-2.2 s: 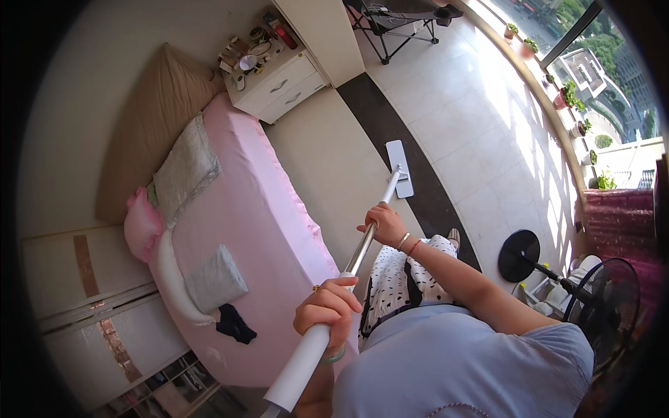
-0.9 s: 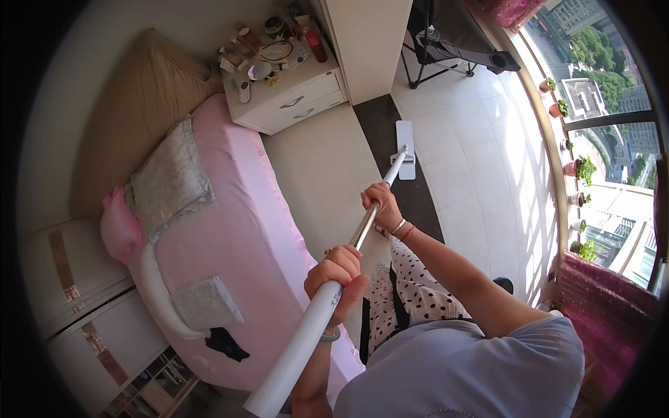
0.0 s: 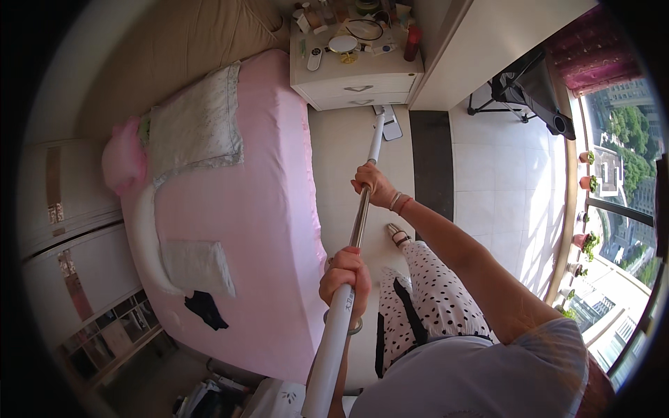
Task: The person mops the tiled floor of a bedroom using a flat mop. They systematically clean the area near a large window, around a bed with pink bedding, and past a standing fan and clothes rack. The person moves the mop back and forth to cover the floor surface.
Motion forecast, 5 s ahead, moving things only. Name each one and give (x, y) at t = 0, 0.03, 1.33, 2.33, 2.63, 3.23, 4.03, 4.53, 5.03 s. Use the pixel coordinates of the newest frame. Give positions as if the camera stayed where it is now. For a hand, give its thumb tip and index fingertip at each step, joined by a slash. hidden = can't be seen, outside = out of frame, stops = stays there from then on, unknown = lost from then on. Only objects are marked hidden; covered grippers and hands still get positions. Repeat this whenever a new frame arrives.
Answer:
white flat mop with metal handle: (363, 209) (362, 210) (318, 258) (345, 340) (333, 273) (365, 376) (340, 295) (355, 341) (367, 398)
left hand: (365, 266)/(352, 280) (362, 264)/(350, 279) (322, 326)/(314, 334) (343, 405)/(342, 409) (334, 327)/(334, 335) outside (340, 350)/(343, 353) (360, 392)/(362, 396) outside
right hand: (354, 185)/(361, 187) (354, 185)/(360, 187) (318, 234)/(322, 232) (353, 318)/(353, 315) (336, 241)/(337, 242) (370, 362)/(368, 359) (342, 265)/(343, 261) (359, 314)/(357, 313) (377, 380)/(376, 376)

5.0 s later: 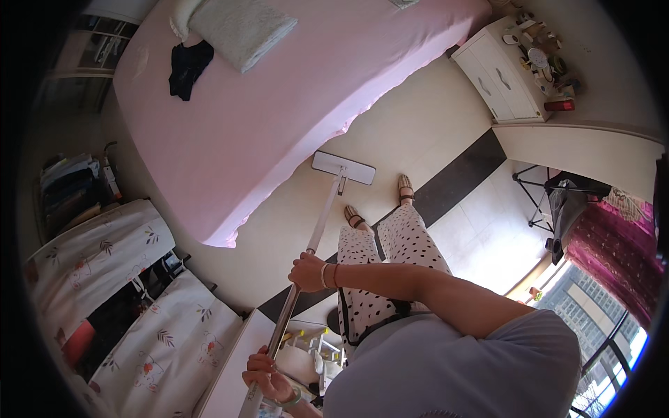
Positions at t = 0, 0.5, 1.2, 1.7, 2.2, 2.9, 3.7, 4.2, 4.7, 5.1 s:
white flat mop with metal handle: (291, 300) (427, 167) (388, 237) (281, 295) (400, 238) (461, 233) (296, 289) (343, 273) (449, 159) (358, 201)
left hand: (261, 373)/(265, 374) (425, 202)/(420, 212) (368, 276)/(362, 285) (260, 356)/(259, 364) (394, 302)/(386, 309) (464, 265)/(459, 272) (286, 365)/(276, 371) (354, 355)/(340, 361) (461, 195)/(454, 200) (338, 258)/(333, 267)
right hand: (300, 287)/(303, 281) (420, 153)/(424, 156) (389, 218)/(392, 219) (283, 283)/(287, 276) (392, 225)/(394, 222) (453, 219)/(454, 218) (288, 263)/(298, 264) (338, 247)/(343, 247) (440, 144)/(445, 139) (360, 182)/(363, 180)

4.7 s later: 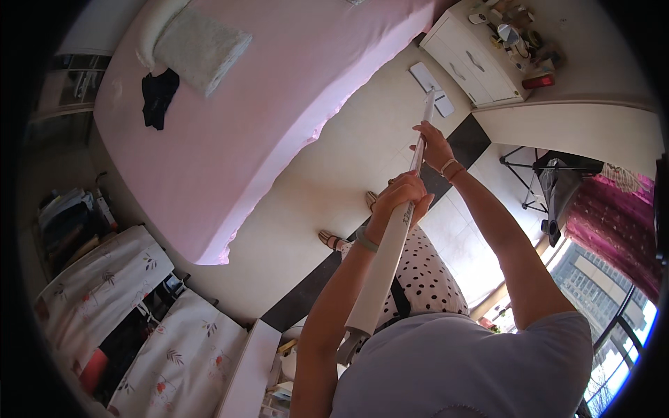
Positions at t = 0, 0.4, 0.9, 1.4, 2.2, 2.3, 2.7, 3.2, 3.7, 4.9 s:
white flat mop with metal handle: (417, 159) (325, 211) (259, 340) (277, 310) (319, 256) (299, 285) (251, 343) (295, 308) (416, 215) (238, 340)
left hand: (425, 200)/(414, 206) (301, 272)/(296, 281) (243, 396)/(248, 399) (257, 380)/(258, 379) (301, 318)/(295, 323) (281, 345)/(275, 349) (238, 401)/(238, 400) (274, 379)/(273, 377) (408, 258)/(403, 266) (223, 387)/(220, 393)
right hand: (412, 141)/(417, 136) (332, 189)/(336, 186) (272, 322)/(272, 315) (294, 286)/(295, 282) (330, 233)/(335, 230) (310, 261)/(314, 257) (263, 327)/(264, 322) (306, 285)/(308, 281) (414, 191)/(420, 191) (241, 319)/(247, 314)

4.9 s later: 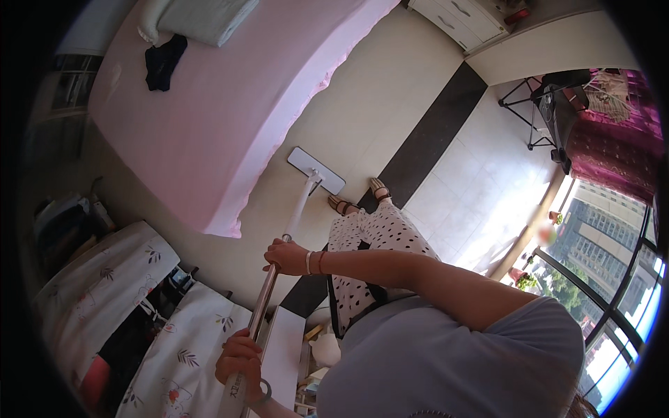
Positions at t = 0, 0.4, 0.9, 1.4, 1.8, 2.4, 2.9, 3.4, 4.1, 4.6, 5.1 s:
white flat mop with metal handle: (269, 285) (340, 246) (422, 173) (271, 257) (263, 315) (282, 291) (379, 184) (287, 286) (266, 302) (373, 218) (330, 269)
left hand: (254, 351)/(249, 362) (329, 315)/(323, 322) (423, 218)/(417, 223) (255, 325)/(251, 332) (254, 379)/(258, 383) (259, 357)/(263, 361) (370, 229)/(366, 236) (259, 341)/(260, 346) (225, 351)/(231, 356) (351, 264)/(345, 272) (302, 316)/(293, 321)
right hand: (268, 270)/(276, 263) (342, 228)/(345, 224) (414, 156)/(420, 158) (285, 233)/(282, 233) (274, 297)/(273, 295) (296, 271)/(296, 268) (381, 163)/(384, 163) (299, 264)/(299, 262) (277, 288)/(280, 282) (373, 196)/(376, 197) (340, 243)/(343, 245)

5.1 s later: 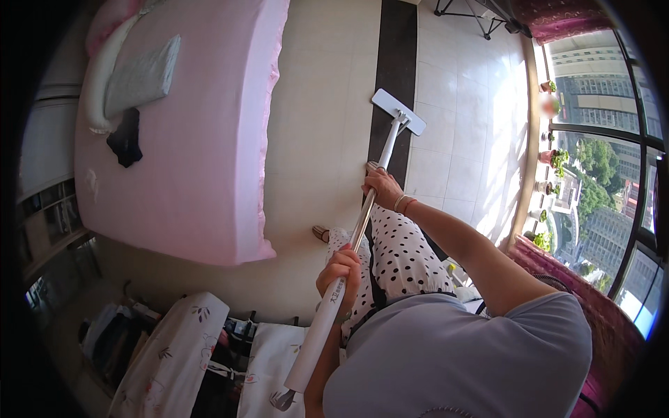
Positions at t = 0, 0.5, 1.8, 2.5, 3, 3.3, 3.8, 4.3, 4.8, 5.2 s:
white flat mop with metal handle: (366, 209) (282, 310) (315, 253) (292, 365) (299, 351) (308, 271) (304, 315) (281, 375) (297, 329) (345, 266)
left hand: (359, 264)/(350, 274) (263, 378)/(257, 383) (304, 315)/(302, 321) (289, 417)/outside (291, 407)/(297, 411) (303, 330)/(304, 336) (302, 372)/(300, 378) outside (278, 393)/(284, 392) (330, 327)/(327, 332)
right hand: (366, 189)/(369, 190) (283, 287)/(290, 285) (323, 222)/(321, 221) (298, 345)/(298, 343) (306, 330)/(306, 328) (310, 237)/(314, 235) (308, 287)/(311, 284) (289, 359)/(289, 354) (305, 304)/(306, 301) (349, 237)/(349, 236)

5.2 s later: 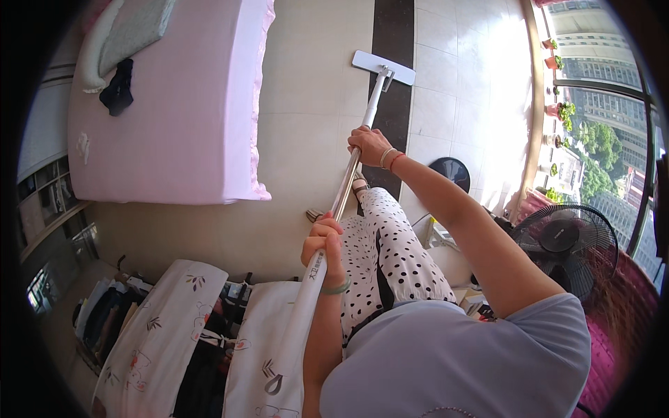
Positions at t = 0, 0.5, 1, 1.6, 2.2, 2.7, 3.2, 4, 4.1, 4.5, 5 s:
white flat mop with metal handle: (350, 170) (324, 251) (224, 318) (233, 312) (285, 285) (180, 304) (163, 314) (265, 296) (240, 298) (179, 316) (185, 311)
left hand: (332, 235)/(328, 244) (295, 314)/(286, 321) (194, 372)/(194, 375) (198, 367)/(200, 368) (253, 332)/(246, 336) (147, 342)/(145, 344) (135, 358)/(137, 357) (232, 333)/(225, 336) (204, 336)/(199, 339) (153, 361)/(152, 362) (150, 354)/(152, 354)
right hand: (353, 151)/(354, 151) (337, 229)/(335, 228) (237, 298)/(237, 297) (247, 292)/(249, 289) (304, 257)/(303, 257) (195, 283)/(196, 284) (176, 297)/(178, 296) (285, 267)/(287, 266) (257, 272)/(259, 270) (187, 294)/(189, 293) (200, 291)/(202, 289)

